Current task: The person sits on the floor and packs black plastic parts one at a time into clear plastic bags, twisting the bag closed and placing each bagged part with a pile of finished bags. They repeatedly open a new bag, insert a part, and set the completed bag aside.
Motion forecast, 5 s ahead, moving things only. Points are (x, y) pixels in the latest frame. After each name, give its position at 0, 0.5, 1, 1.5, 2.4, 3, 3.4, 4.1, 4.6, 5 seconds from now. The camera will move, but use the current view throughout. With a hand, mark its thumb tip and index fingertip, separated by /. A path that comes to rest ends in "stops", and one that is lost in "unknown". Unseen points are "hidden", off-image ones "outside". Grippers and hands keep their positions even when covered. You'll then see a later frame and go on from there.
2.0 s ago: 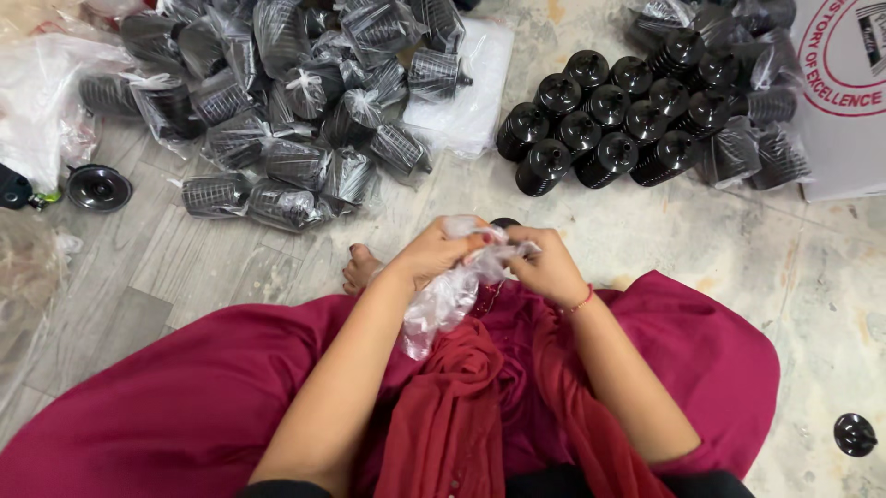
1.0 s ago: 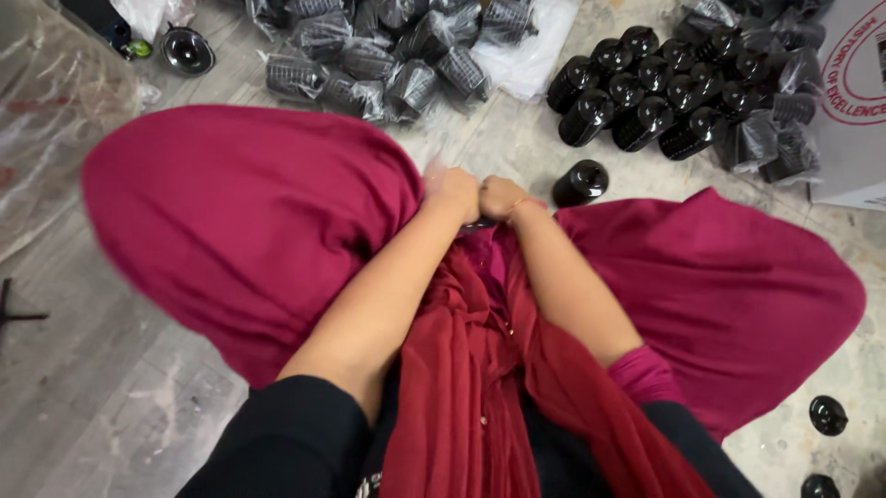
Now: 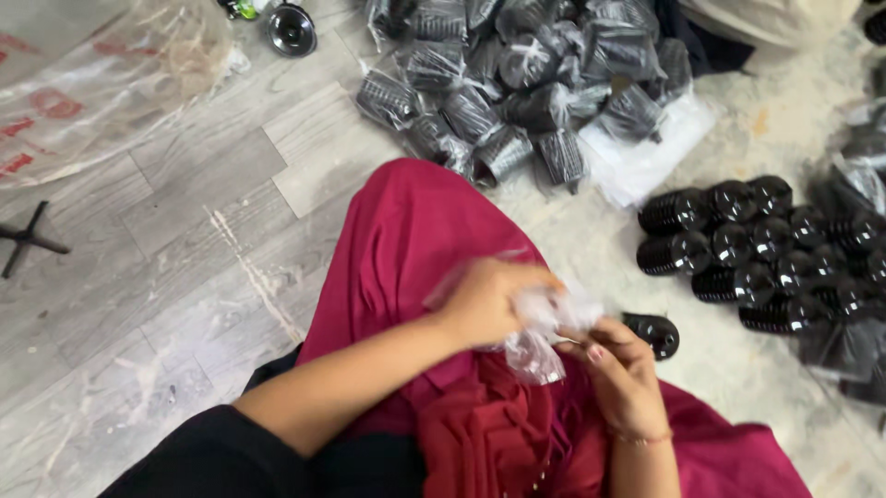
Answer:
black ribbed plastic part: (651, 336) (651, 336) (651, 336) (651, 336) (646, 360) (624, 288) stops
bunch of clear plastic bags: (537, 325) (200, 171) (162, 194) (119, 218) (31, 224) (590, 340) (556, 292) (566, 323) (556, 332) (568, 284)
left hand: (532, 308)/(560, 280) (196, 168)/(188, 161) (155, 188)/(147, 158) (122, 208)/(102, 187) (72, 207)/(65, 201) (625, 254)/(650, 261) (591, 239)/(608, 223) (589, 284)/(594, 260) (578, 298)/(582, 291) (587, 305)/(598, 293)
right hand: (594, 352)/(587, 327) (607, 325)/(604, 315) (623, 354)/(623, 345) (671, 376)/(675, 364) (627, 380)/(686, 343) (625, 324)/(649, 270) (549, 317)/(532, 310) (617, 305)/(626, 300) (597, 317)/(613, 315) (616, 326)/(619, 312)

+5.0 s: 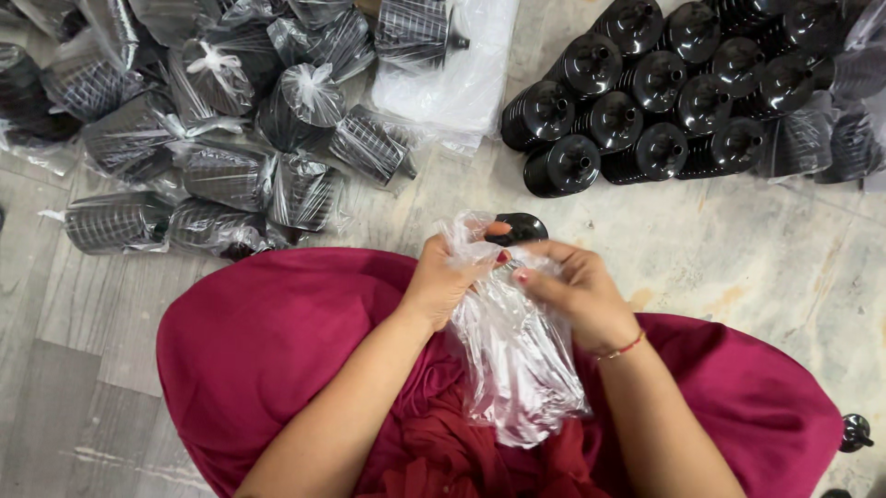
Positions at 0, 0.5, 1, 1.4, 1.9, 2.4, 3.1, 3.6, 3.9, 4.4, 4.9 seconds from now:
black ribbed plastic part: (518, 231) (518, 231) (518, 231) (518, 231) (518, 231) (508, 243) (508, 267) (518, 343) (521, 373) (537, 419) (555, 379)
bunch of clear plastic bags: (465, 246) (468, 252) (439, 254) (448, 254) (462, 326) (474, 305) (442, 235) (324, 322) (437, 320) (308, 298) (447, 367)
clear plastic bag: (515, 346) (514, 336) (506, 345) (507, 354) (506, 318) (516, 256) (496, 251) (505, 294) (512, 311) (522, 331) (543, 297)
left hand: (495, 257)/(501, 234) (488, 248)/(496, 240) (479, 255)/(478, 231) (470, 234)/(490, 262) (482, 256)/(471, 253) (473, 229)/(465, 217) (468, 232)/(471, 229) (449, 292)/(465, 265) (490, 299)/(495, 266) (466, 299)/(487, 287) (514, 307)/(526, 292)
right hand: (534, 263)/(531, 243) (527, 260)/(522, 262) (554, 260)/(548, 247) (575, 246)/(553, 253) (542, 254)/(559, 260) (536, 227)/(532, 225) (515, 267)/(512, 264) (546, 280)/(548, 274) (549, 305)/(538, 295) (592, 331)/(573, 326) (586, 284)/(594, 278)

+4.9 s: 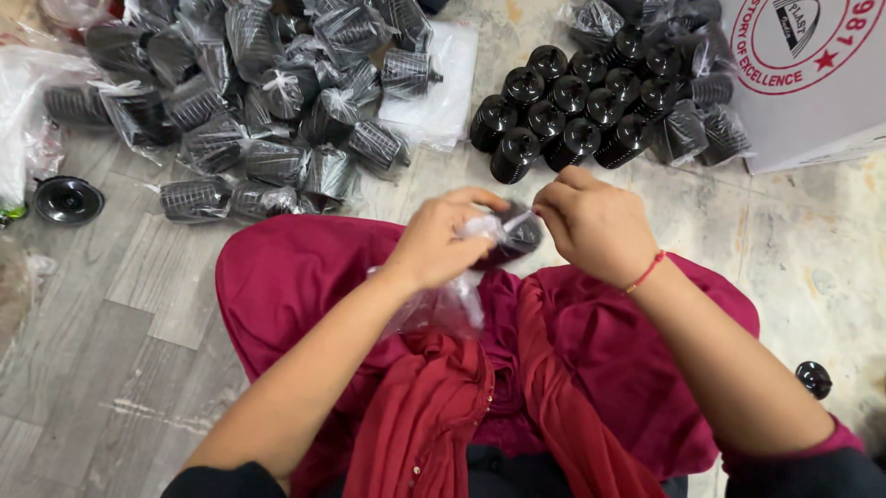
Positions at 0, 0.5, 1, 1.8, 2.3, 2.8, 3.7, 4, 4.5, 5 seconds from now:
black ribbed plastic part: (509, 235) (502, 275) (507, 284) (513, 278) (508, 282) (497, 278) (500, 270) (561, 215) (519, 234) (498, 273)
bunch of clear plastic bags: (440, 297) (455, 333) (453, 350) (450, 347) (447, 316) (400, 302) (388, 302) (415, 293) (416, 304) (397, 324)
clear plastic bag: (508, 231) (503, 274) (504, 285) (500, 288) (495, 291) (486, 291) (490, 283) (555, 228) (514, 244) (495, 280)
left hand: (487, 238)/(496, 231) (483, 265)/(503, 259) (496, 300)/(508, 289) (476, 291)/(476, 279) (481, 291)/(479, 283) (483, 288)/(489, 276) (469, 286)/(474, 272) (428, 288)/(431, 264) (486, 281)/(475, 246) (477, 296)/(484, 264)
right hand: (537, 214)/(543, 212) (531, 269)/(525, 259) (522, 282)/(506, 249) (492, 299)/(490, 266) (490, 297)/(490, 296) (499, 288)/(486, 277) (519, 273)/(519, 271) (556, 247)/(554, 247) (532, 257)/(526, 258) (534, 257)/(527, 258)

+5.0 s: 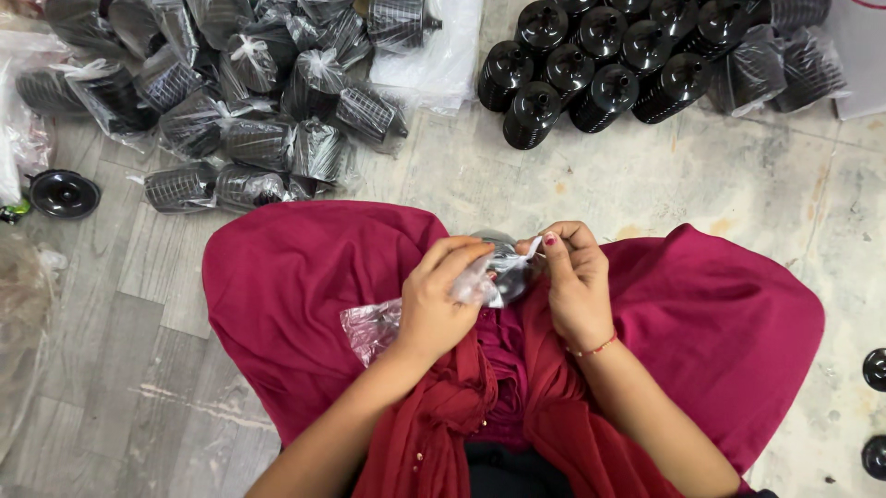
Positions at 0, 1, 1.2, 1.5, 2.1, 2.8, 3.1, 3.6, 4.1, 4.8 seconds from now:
black ribbed plastic part: (500, 268) (487, 264) (489, 264) (495, 257) (496, 273) (497, 262) (489, 255) (493, 272) (498, 261) (492, 245)
bunch of clear plastic bags: (395, 318) (382, 314) (392, 307) (441, 297) (424, 305) (455, 306) (453, 307) (439, 311) (464, 311) (464, 314)
clear plastic bag: (504, 264) (488, 257) (489, 254) (495, 252) (499, 260) (498, 255) (491, 254) (494, 265) (497, 256) (493, 246)
left hand: (482, 284)/(489, 250) (469, 264)/(471, 246) (474, 252)/(473, 234) (471, 232)/(473, 216) (489, 262)/(500, 243) (486, 250)/(494, 240) (483, 254)/(496, 246) (486, 266)/(497, 249) (486, 261)/(504, 251) (501, 280)/(515, 272)
right hand: (550, 236)/(542, 236) (499, 262)/(504, 238) (497, 250)/(497, 236) (515, 234)/(507, 229) (509, 263)/(515, 235) (520, 245)/(514, 233) (520, 249)/(512, 242) (514, 254)/(508, 249) (524, 249)/(516, 238) (526, 258)/(510, 230)

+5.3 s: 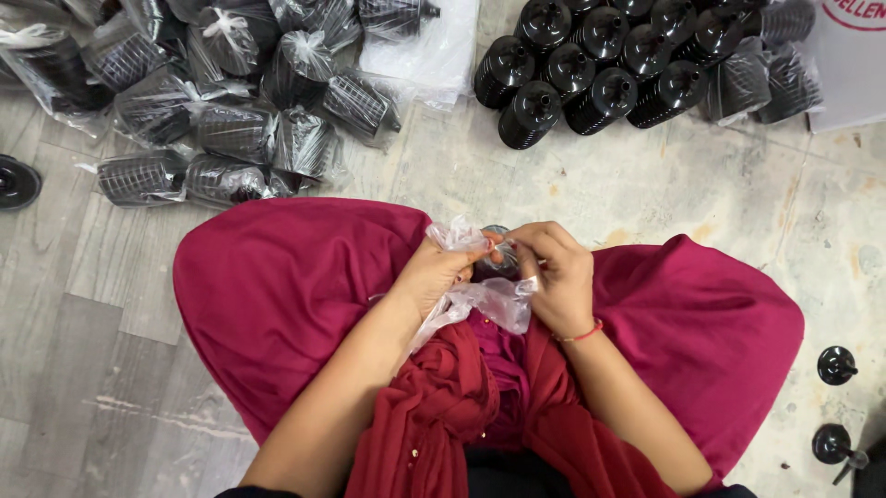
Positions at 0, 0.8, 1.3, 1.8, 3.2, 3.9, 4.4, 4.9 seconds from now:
black ribbed plastic part: (496, 253) (495, 258) (485, 276) (483, 260) (477, 262) (472, 255) stops
bunch of clear plastic bags: (461, 302) (454, 298) (385, 300) stops
clear plastic bag: (496, 253) (492, 264) (485, 276) (486, 260) (483, 264) (477, 259) stops
left hand: (486, 250)/(497, 242) (482, 267)/(484, 259) (484, 266)/(483, 256) (480, 269)/(481, 260) (484, 273)/(484, 267) (488, 273)/(486, 268) stops
right hand: (520, 251)/(509, 239) (497, 273)/(496, 270) (499, 273)/(494, 271) (509, 260)/(509, 255) (513, 264)/(503, 257) (513, 271)/(506, 264) (522, 251)/(515, 248) (511, 263)/(507, 258)

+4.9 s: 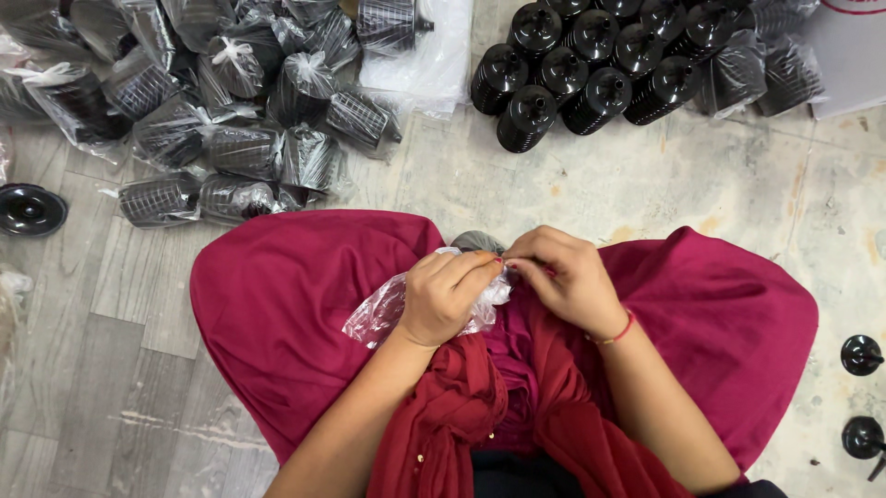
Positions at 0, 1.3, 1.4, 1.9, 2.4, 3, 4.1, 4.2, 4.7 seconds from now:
black ribbed plastic part: (480, 255) (492, 249) (495, 249) (430, 110) (339, 58) stops
black ribbed plastic part: (526, 118) (526, 118) (526, 118) (526, 118) (526, 118) (526, 122) (471, 203) stops
bunch of clear plastic bags: (390, 307) (430, 304) (437, 309) (475, 290) (506, 282) (482, 280) (451, 281) (446, 282) (439, 286)
clear plastic bag: (485, 257) (492, 248) (495, 248) (431, 105) (336, 58) stops
clear plastic bag: hidden hidden hidden hidden hidden hidden (496, 284) (501, 292) (516, 305)
left hand: (494, 273)/(496, 264) (462, 263)/(466, 246) (467, 255)/(473, 241) (474, 227)/(476, 220) (500, 213)/(498, 203) (468, 214)/(472, 209) (467, 225)/(475, 214) (467, 230)/(472, 217) (472, 232)/(467, 219)
right hand: (516, 263)/(512, 259) (524, 247)/(525, 244) (525, 246)/(524, 244) (452, 91)/(457, 84) (538, 160)/(550, 108) (527, 150)/(530, 116) (498, 228)/(499, 224) (514, 222)/(514, 214) (543, 218)/(536, 209)

